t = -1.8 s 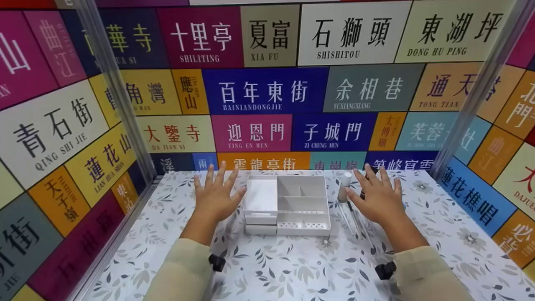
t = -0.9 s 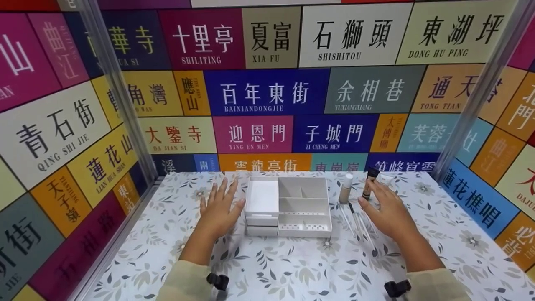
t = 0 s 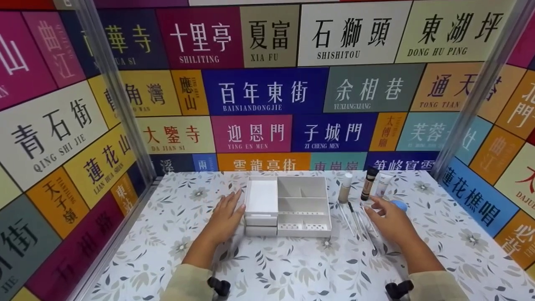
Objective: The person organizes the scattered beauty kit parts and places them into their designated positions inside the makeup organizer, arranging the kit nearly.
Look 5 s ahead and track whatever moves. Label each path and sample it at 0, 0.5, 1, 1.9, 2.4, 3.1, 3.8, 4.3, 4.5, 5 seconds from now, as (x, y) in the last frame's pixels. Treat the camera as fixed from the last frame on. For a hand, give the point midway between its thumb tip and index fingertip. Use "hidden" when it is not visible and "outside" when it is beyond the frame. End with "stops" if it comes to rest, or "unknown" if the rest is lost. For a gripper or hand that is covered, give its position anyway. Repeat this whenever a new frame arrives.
slim white makeup brush: (370, 226) (370, 226) (371, 228) (371, 216) (367, 206) (331, 193) (292, 187) (271, 190) (264, 188) (257, 192)
right hand: (371, 197) (375, 211) (374, 216) (379, 214) (371, 205) (337, 192) (296, 186) (276, 184) (267, 184) (262, 189)

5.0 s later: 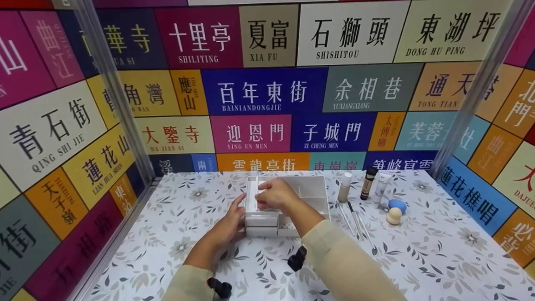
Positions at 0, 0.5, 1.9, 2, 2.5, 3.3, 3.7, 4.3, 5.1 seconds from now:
right hand: (262, 189) (261, 190) (278, 185) (285, 185) (326, 189) (361, 195) (369, 203) (372, 216) (371, 223)

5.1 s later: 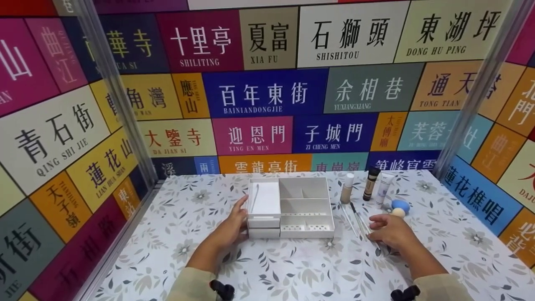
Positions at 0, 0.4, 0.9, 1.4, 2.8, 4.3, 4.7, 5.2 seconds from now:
white makeup brush: (367, 232) (370, 229) (372, 223) (367, 219) (309, 202) (266, 192) (263, 196) (257, 198)
right hand: (374, 224) (376, 223) (378, 215) (371, 211) (311, 190) (270, 185) (270, 185) (273, 182)

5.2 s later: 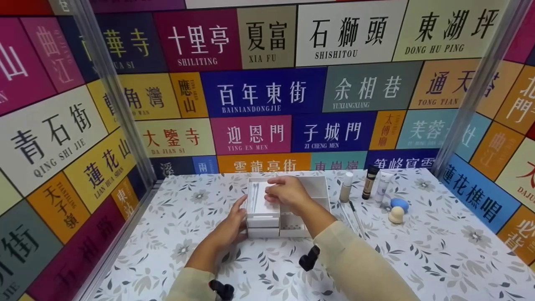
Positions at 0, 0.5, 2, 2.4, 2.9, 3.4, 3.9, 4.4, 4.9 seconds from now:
right hand: (272, 181) (293, 182) (364, 197) (366, 202) (366, 208) (363, 214) (365, 215) (369, 210) (363, 206)

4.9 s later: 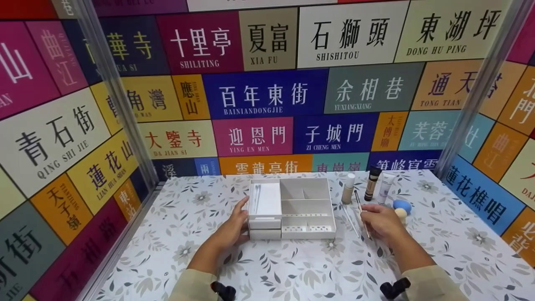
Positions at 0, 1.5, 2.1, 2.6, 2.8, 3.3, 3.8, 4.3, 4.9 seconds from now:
black-tipped makeup brush: (362, 212) (304, 200) (283, 197) (271, 190) (270, 190) (268, 193) (260, 198) stops
right hand: (365, 207) (309, 194) (287, 192) (275, 184) (274, 184) (273, 186) (273, 187) (289, 183) (326, 187)

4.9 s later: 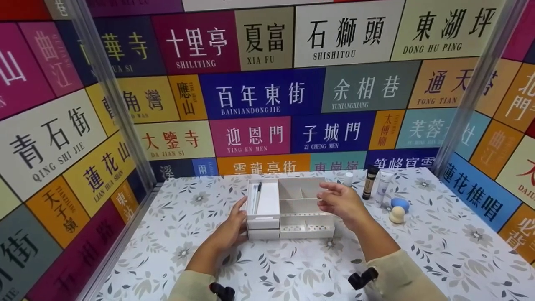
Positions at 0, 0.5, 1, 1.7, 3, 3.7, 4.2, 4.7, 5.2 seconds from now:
white brush with gray tip: (347, 217) (347, 217) (347, 217) (349, 219) (350, 215) (346, 208) (341, 204) (332, 202) (315, 203)
right hand: (324, 186) (345, 187) (353, 195) (356, 204) (353, 206) (346, 199) (343, 196) (335, 194) (319, 194)

